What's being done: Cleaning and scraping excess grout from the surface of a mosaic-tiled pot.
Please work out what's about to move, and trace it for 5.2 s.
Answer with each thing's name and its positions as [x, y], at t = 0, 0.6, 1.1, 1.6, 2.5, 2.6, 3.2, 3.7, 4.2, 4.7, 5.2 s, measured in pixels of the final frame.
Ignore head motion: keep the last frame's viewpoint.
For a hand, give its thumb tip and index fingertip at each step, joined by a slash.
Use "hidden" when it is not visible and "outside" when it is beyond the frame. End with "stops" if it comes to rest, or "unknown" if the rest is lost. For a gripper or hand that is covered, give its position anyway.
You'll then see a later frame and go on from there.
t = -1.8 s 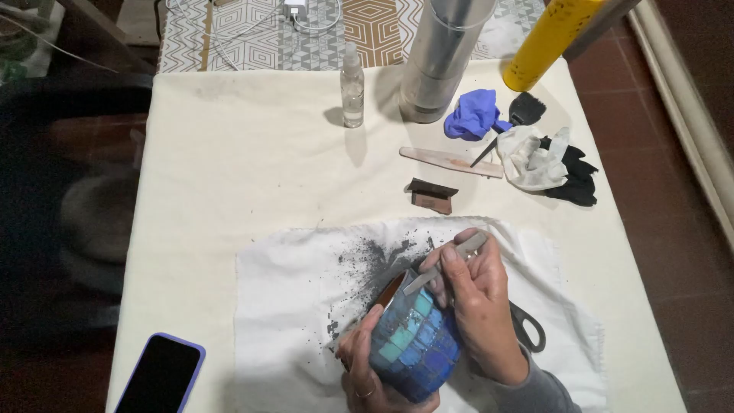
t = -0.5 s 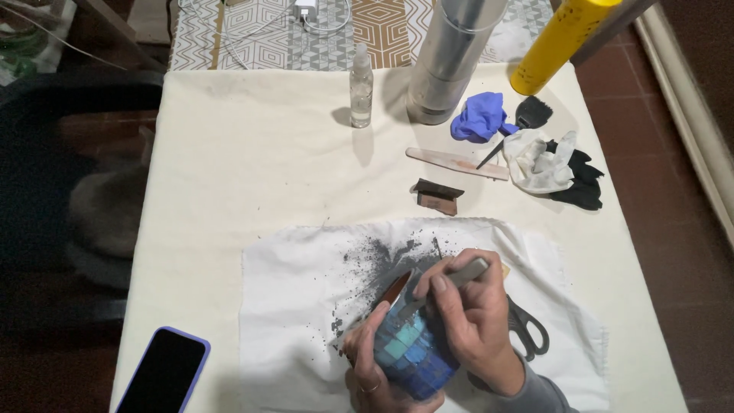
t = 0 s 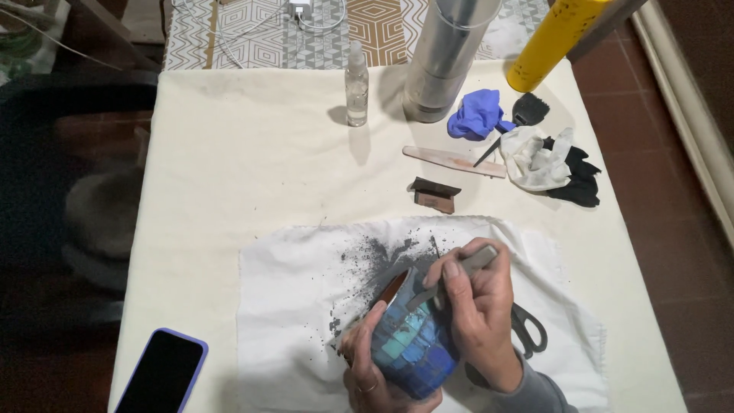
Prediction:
blue mosaic-tiled pot: [411, 337] [390, 320] [409, 321] [414, 334] [407, 343] [406, 340] [401, 328] [403, 326] [398, 330] stops
flat metal scraping tool: [452, 275] [517, 253] [520, 248] [443, 277] [440, 268] [439, 265] [440, 259] [454, 258] [442, 263] stops
left hand: [433, 355]/[371, 319] [425, 341]/[409, 303] [432, 367]/[383, 291] [451, 365]/[376, 298] [430, 366]/[358, 322] [432, 364]/[362, 318] [414, 349]/[365, 307] [423, 348]/[365, 303] [419, 356]/[364, 306] [412, 349]/[364, 307] [420, 351]/[360, 305]
right hand: [447, 266]/[460, 250] [528, 237]/[544, 229] [532, 239]/[550, 226] [450, 269]/[455, 247] [453, 250]/[442, 237] [452, 250]/[445, 234] [442, 247]/[447, 230] [456, 247]/[465, 230] [444, 251]/[452, 235] [440, 253]/[453, 237] [445, 248]/[458, 236]

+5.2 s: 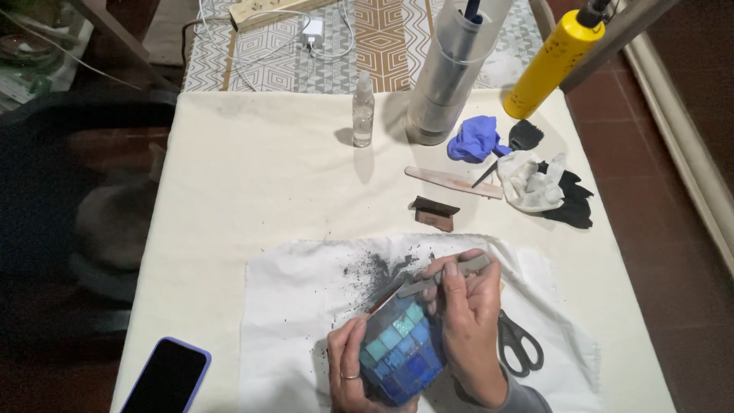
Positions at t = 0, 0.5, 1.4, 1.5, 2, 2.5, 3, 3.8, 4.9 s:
blue mosaic-tiled pot: [398, 345] [401, 346] [400, 344] [400, 344] [404, 345] [410, 342] [413, 338] [409, 333] [408, 332]
flat metal scraping tool: [444, 276] [442, 275] [443, 274] [438, 284] [443, 288] [449, 274] [451, 260] [442, 268] [443, 267]
left hand: [420, 368]/[363, 320] [424, 369]/[366, 320] [420, 369]/[364, 318] [418, 369]/[364, 318] [422, 366]/[367, 319] [430, 379]/[369, 316] [450, 361]/[364, 316] [440, 354]/[369, 322] [443, 327]/[370, 314]
right hand: [446, 266]/[459, 255] [447, 267]/[455, 255] [445, 266]/[455, 253] [439, 268]/[444, 259] [444, 270]/[448, 257] [454, 257]/[456, 246] [456, 246]/[457, 225] [444, 256]/[449, 240] [442, 256]/[450, 243]

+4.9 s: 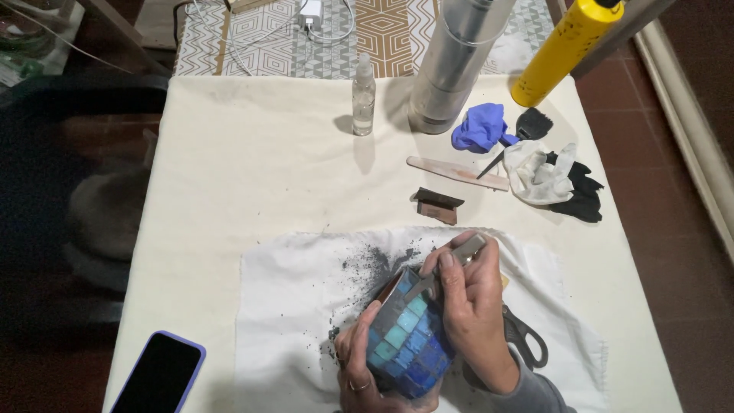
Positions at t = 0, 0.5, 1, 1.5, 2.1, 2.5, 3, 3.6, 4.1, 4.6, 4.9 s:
flat metal scraping tool: [444, 268] [444, 270] [442, 271] [445, 266] [445, 266] [439, 273] [428, 274] [428, 276] [429, 279] [437, 271] [445, 267]
left hand: [444, 330]/[367, 319] [448, 336]/[370, 321] [447, 333]/[368, 322] [448, 340]/[368, 323] [444, 331]/[367, 322] [443, 334]/[365, 324] [446, 347]/[365, 320] [442, 340]/[363, 320] [444, 338]/[364, 323] [432, 346]/[363, 323] [440, 344]/[363, 326]
right hand: [443, 256]/[452, 243] [443, 258]/[450, 245] [439, 261]/[448, 247] [444, 257]/[454, 243] [442, 259]/[454, 245] [437, 263]/[447, 251] [425, 270]/[434, 252] [423, 271]/[435, 252] [425, 269]/[435, 255] [434, 262]/[447, 248] [447, 260]/[461, 249]

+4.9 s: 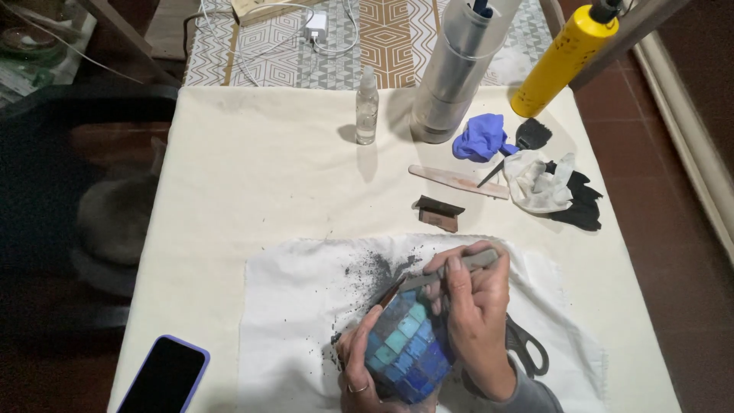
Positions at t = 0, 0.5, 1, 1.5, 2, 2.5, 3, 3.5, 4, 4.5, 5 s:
flat metal scraping tool: [448, 270] [445, 275] [446, 272] [443, 273] [439, 274] [443, 274] [432, 280] [439, 272] [443, 274] [448, 275] [433, 285]
left hand: [444, 346]/[368, 326] [444, 357]/[366, 327] [444, 355]/[368, 324] [429, 364]/[371, 323] [444, 344]/[371, 324] [448, 348]/[371, 323] [440, 338]/[369, 325] [450, 343]/[371, 322] [442, 338]/[370, 327] [446, 347]/[370, 323] [442, 343]/[370, 320]
right hand: [450, 262]/[465, 252] [448, 260]/[452, 246] [448, 260]/[455, 244] [445, 261]/[453, 249] [439, 263]/[447, 251] [447, 257]/[450, 247] [436, 265]/[438, 253] [441, 255]/[442, 246] [446, 257]/[449, 249] [452, 257]/[455, 246] [430, 270]/[433, 259]

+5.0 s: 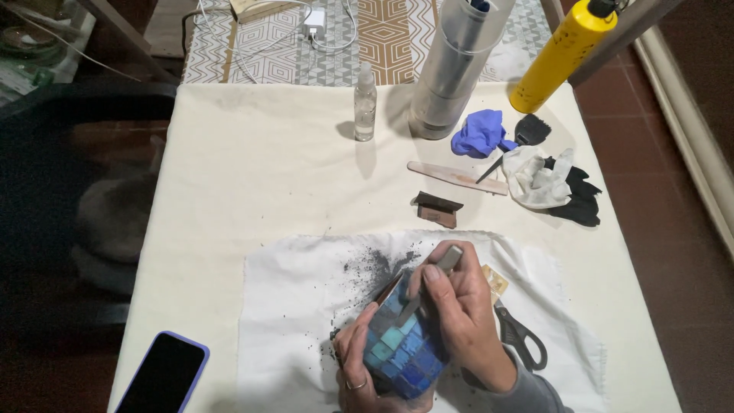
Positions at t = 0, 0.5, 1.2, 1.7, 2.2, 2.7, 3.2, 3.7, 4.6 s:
flat metal scraping tool: [429, 286] [429, 276] [427, 272] [432, 272] [433, 274] [439, 270] [436, 269] [473, 281] hidden
left hand: [438, 343]/[366, 321] [409, 372]/[367, 324] [431, 341]/[365, 326] [438, 348]/[366, 326] [439, 343]/[368, 326] [446, 357]/[371, 331] [441, 353]/[371, 327] [442, 357]/[373, 326] [423, 371]/[370, 324]
right hand: [425, 270]/[428, 259] [431, 265]/[435, 254] [432, 260]/[437, 246] [434, 257]/[434, 248] [436, 254]/[434, 246] [445, 251]/[446, 248] [445, 250]/[442, 248] [467, 277]/[451, 278] [414, 361]/[424, 361]

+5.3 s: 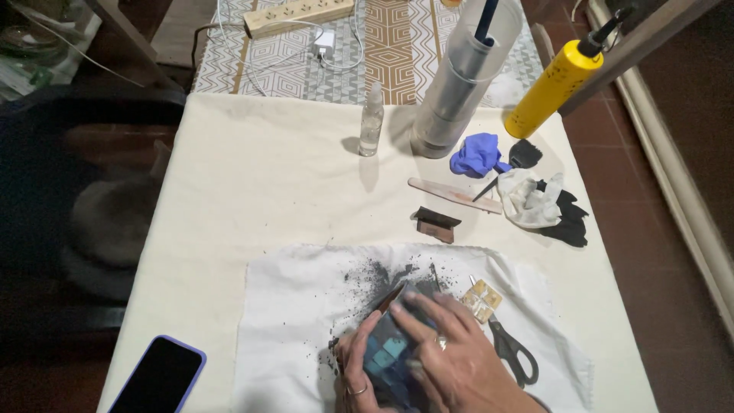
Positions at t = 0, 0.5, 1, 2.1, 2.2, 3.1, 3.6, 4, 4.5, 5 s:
blue mosaic-tiled pot: [398, 346] [396, 345] [409, 341] [427, 353] [421, 348] [413, 351] stops
flat metal scraping tool: hidden hidden [508, 350] [469, 280] [464, 275] [436, 273] [437, 277] [440, 273] [434, 282] [432, 279]
left hand: [403, 370]/[370, 329] [428, 363]/[365, 321] [430, 371]/[353, 320] [443, 386]/[384, 346] [438, 383]/[382, 340] [393, 362]/[382, 347] [429, 384]/[385, 345] [373, 352]/[369, 336] [384, 351]/[378, 346] [378, 347]/[374, 334]
right hand: [409, 364]/[431, 371] [410, 368]/[429, 370] [521, 332]/[500, 330] [477, 264]/[475, 237] [471, 259]/[471, 233] [438, 256]/[437, 244] [432, 266]/[437, 247] [442, 261]/[447, 245] [428, 269]/[433, 251] [426, 270]/[435, 250]

